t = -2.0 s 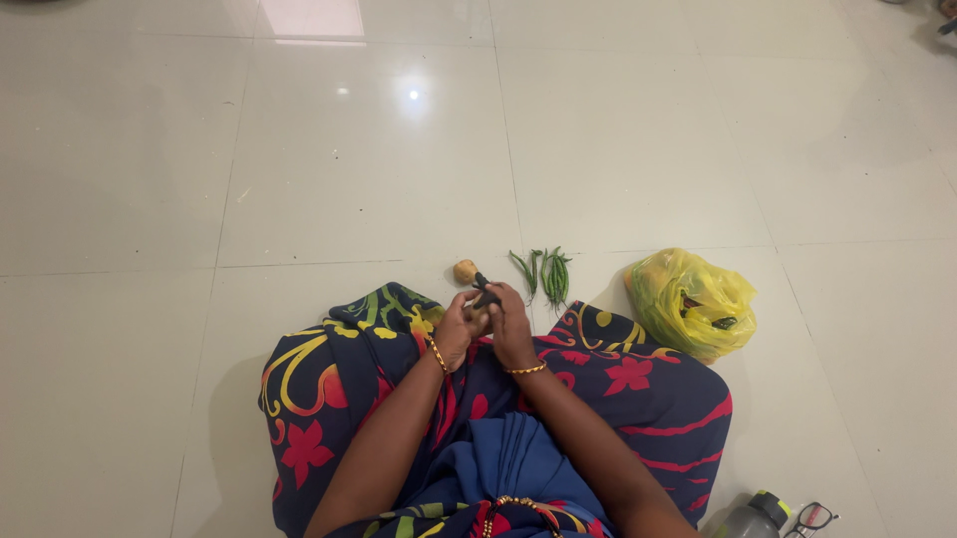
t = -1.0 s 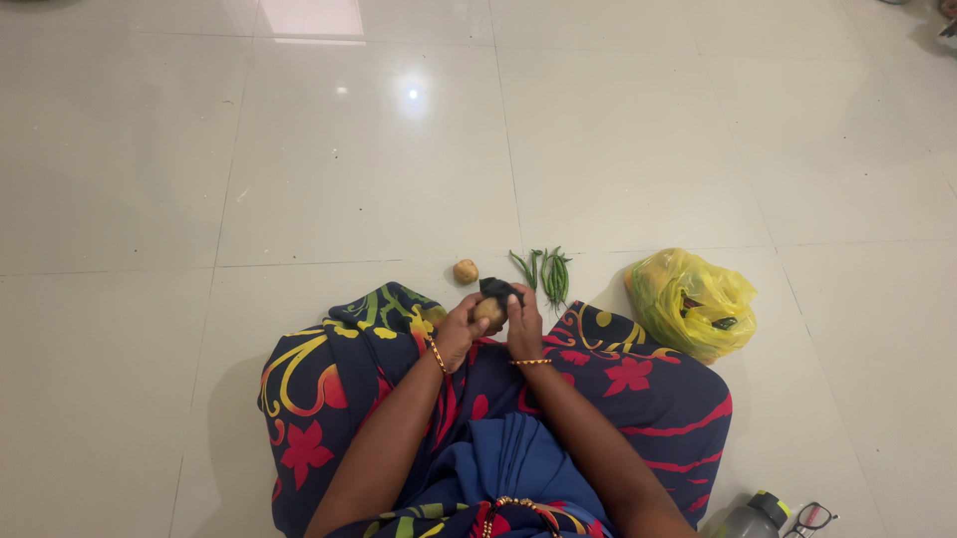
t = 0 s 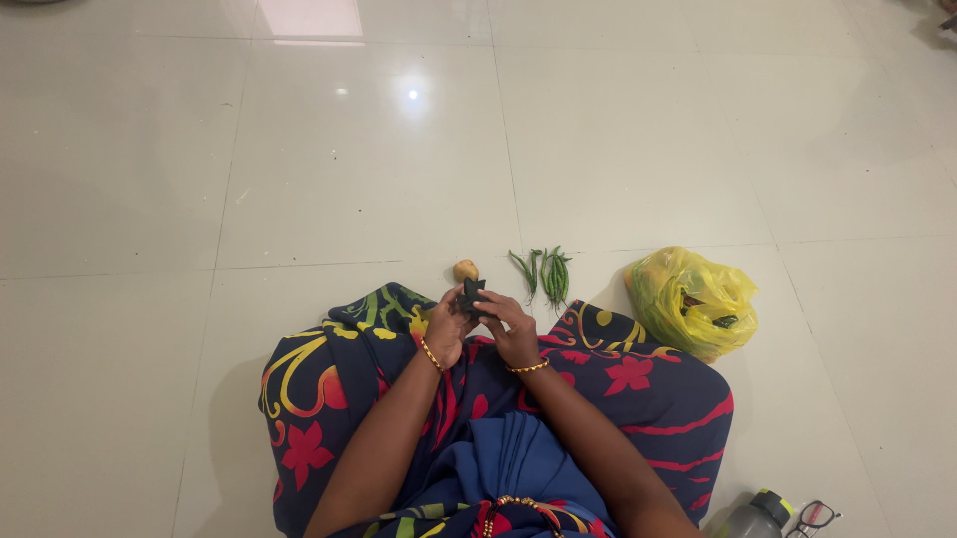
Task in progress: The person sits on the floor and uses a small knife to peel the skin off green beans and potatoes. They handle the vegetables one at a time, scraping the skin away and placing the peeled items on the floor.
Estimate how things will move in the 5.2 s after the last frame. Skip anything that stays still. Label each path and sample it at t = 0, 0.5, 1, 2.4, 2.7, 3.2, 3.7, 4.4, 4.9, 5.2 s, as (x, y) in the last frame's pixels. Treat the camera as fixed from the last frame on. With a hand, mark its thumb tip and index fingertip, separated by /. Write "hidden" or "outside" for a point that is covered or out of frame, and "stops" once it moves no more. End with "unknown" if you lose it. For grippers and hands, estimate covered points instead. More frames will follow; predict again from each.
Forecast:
large brown potato: (461, 303) (480, 309) (472, 309) (482, 307) (478, 305) (472, 299) (471, 308) (472, 307) (487, 314) (489, 314)
dark scrubbing cloth: (473, 294) (489, 292) (490, 300) (503, 292) (499, 295) (484, 311) (493, 305) (475, 307) (505, 302) (506, 303)
left hand: (471, 308)/(467, 284) (479, 308)/(479, 285) (479, 307)/(476, 289) (476, 309)/(480, 287) (465, 302)/(470, 292) (478, 308)/(474, 284) (478, 307)/(478, 288) (481, 314)/(482, 288) (488, 319)/(488, 295) (483, 315)/(486, 298)
right hand: (481, 319)/(477, 303) (500, 301)/(499, 286) (491, 313)/(496, 296) (502, 301)/(511, 288) (499, 308)/(504, 291) (484, 323)/(491, 303) (493, 313)/(499, 298) (488, 315)/(481, 296) (510, 308)/(508, 292) (513, 305)/(506, 293)

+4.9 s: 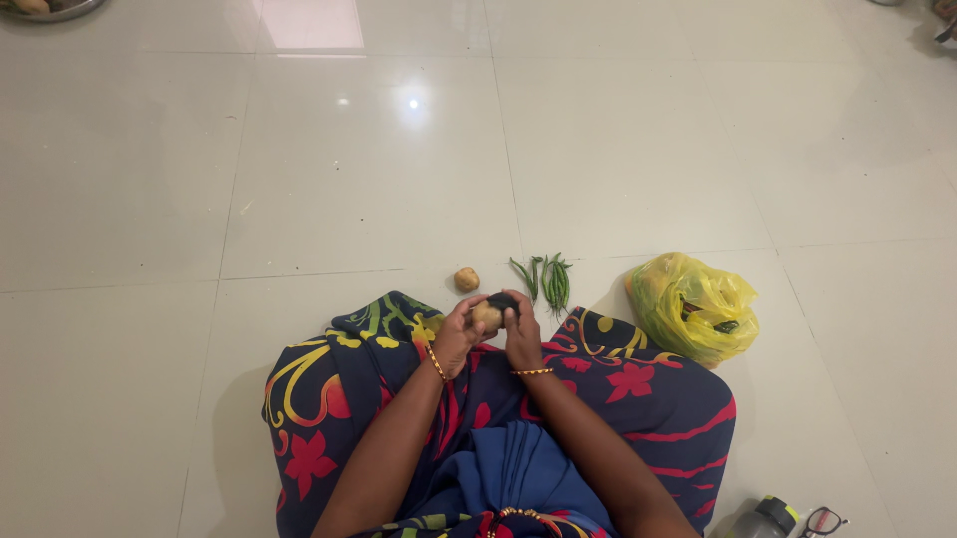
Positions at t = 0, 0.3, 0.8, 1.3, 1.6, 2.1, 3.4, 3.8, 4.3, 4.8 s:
dark scrubbing cloth: (504, 303) (505, 305) (503, 306) (496, 314) (496, 314) (496, 312) (497, 308) (479, 319) (497, 311) (485, 315)
left hand: (486, 321)/(487, 297) (482, 317)/(485, 300) (473, 311)/(477, 294) (471, 305)/(477, 295) (475, 308)/(474, 295) (482, 311)/(468, 295) (493, 324)/(472, 296) (491, 327)/(477, 300) (501, 335)/(485, 303) (495, 329)/(482, 303)
right hand: (509, 310)/(506, 293) (512, 307)/(505, 295) (508, 309)/(500, 294) (489, 321)/(488, 302) (491, 320)/(487, 303) (492, 316)/(489, 298) (493, 311)/(495, 291) (484, 323)/(483, 307) (499, 313)/(497, 298) (492, 316)/(490, 300)

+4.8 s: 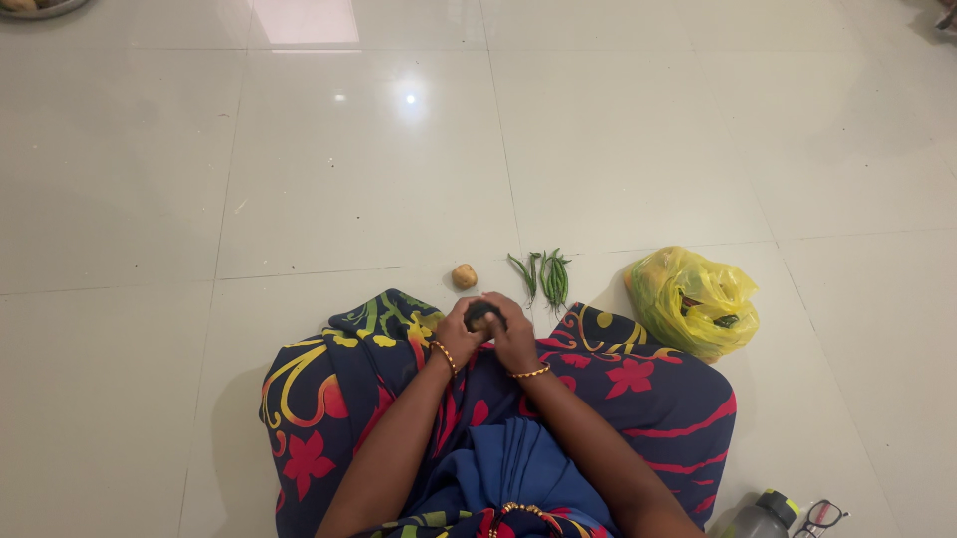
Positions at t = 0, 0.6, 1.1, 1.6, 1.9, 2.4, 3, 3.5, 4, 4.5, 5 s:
large brown potato: (480, 321) (481, 318) (490, 311) (478, 312) (476, 313) (481, 312) (479, 312) (475, 305) (476, 300) (480, 307) (483, 307)
dark scrubbing cloth: (483, 312) (494, 315) (509, 306) (502, 308) (500, 311) (499, 307) (494, 310) (481, 314) (483, 312) (500, 307) (501, 304)
left hand: (493, 326)/(480, 300) (479, 323)/(479, 295) (497, 329)/(483, 295) (493, 329)/(471, 302) (492, 329)/(469, 301) (492, 332)/(477, 291) (493, 328)/(473, 304) (489, 324)/(474, 296) (478, 321)/(477, 284) (476, 317)/(480, 287) (488, 321)/(480, 291)
right hand: (490, 313)/(487, 297) (473, 329)/(490, 295) (500, 318)/(503, 295) (496, 317)/(494, 298) (493, 320)/(492, 300) (497, 311)/(497, 293) (494, 314)/(489, 298) (491, 316)/(487, 300) (486, 320)/(486, 294) (494, 311)/(495, 290) (496, 308)/(499, 290)

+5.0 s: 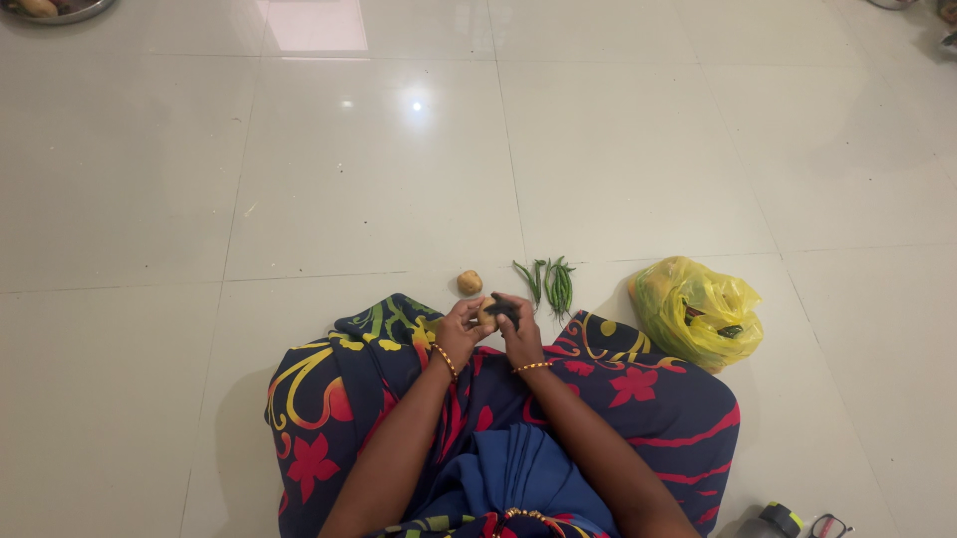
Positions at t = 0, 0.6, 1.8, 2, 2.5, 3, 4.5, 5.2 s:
large brown potato: (487, 314) (496, 317) (514, 322) (512, 320) (508, 313) (498, 298) (468, 321) (469, 317)
dark scrubbing cloth: (505, 311) (510, 315) (526, 337) (523, 335) (523, 327) (516, 292) (477, 314) (487, 305)
left hand: (492, 328)/(484, 298) (485, 330)/(489, 303) (311, 508)/(299, 505) (312, 509)/(300, 507) (287, 465)/(271, 466) (370, 277)/(376, 263) (464, 296)/(471, 301) (465, 296)/(464, 305)
right hand: (500, 314)/(503, 297) (487, 323)/(502, 300) (522, 317)/(526, 310) (521, 313)/(524, 307) (519, 308)/(517, 297) (508, 292)/(510, 275) (479, 321)/(477, 302) (491, 312)/(487, 296)

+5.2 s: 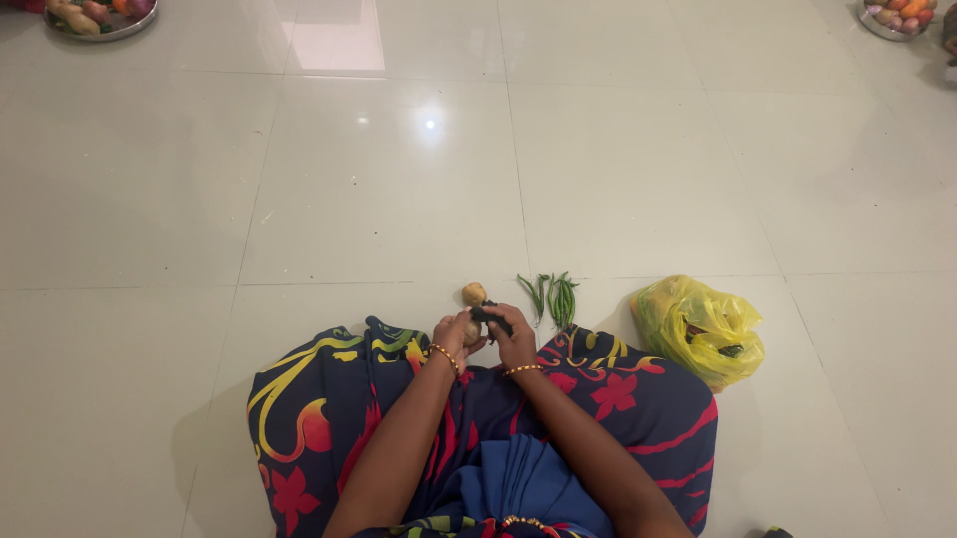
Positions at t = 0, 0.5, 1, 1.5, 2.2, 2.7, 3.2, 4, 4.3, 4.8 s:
large brown potato: (471, 329) (469, 327) (479, 322) (465, 312) (471, 312) (479, 311) (469, 308) (480, 317) (476, 318) (468, 312)
left hand: (468, 308)/(467, 317) (463, 309)/(466, 309) (479, 311)/(477, 311) (469, 307)/(466, 304) (481, 315)/(475, 303) (480, 311)/(477, 300) (472, 308)/(465, 305) (479, 312)/(478, 307) (474, 310)/(467, 310) (476, 306)/(468, 300)

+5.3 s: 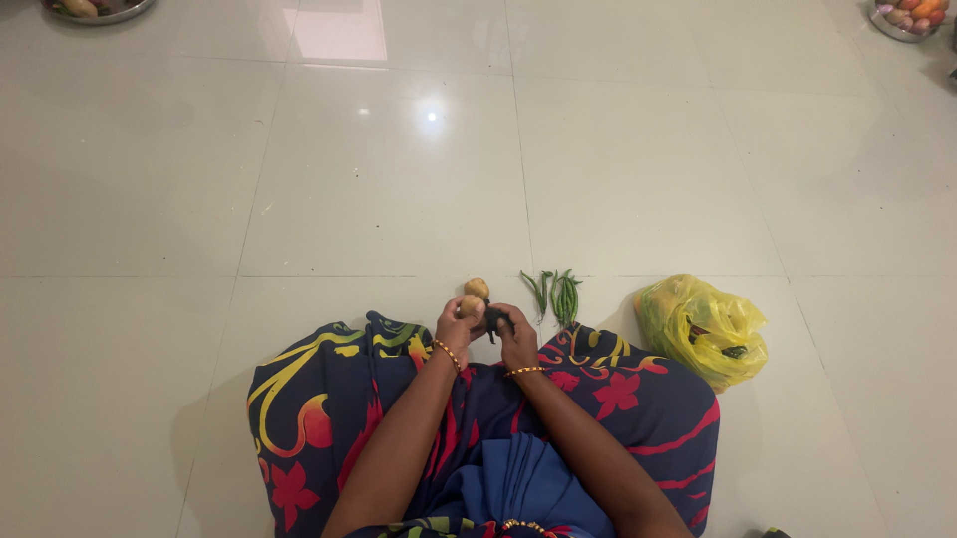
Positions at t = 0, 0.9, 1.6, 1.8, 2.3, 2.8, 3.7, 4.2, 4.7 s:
large brown potato: (471, 309) (483, 312) (481, 312) (481, 307) (488, 314) (486, 325) (484, 318) stops
left hand: (481, 303)/(472, 297) (486, 310)/(485, 302) (472, 298)/(476, 302) (486, 310)/(482, 298) (490, 314)/(494, 300) (494, 326)/(486, 312) (490, 315)/(486, 303) (493, 318)/(484, 301) (502, 329)/(485, 299)

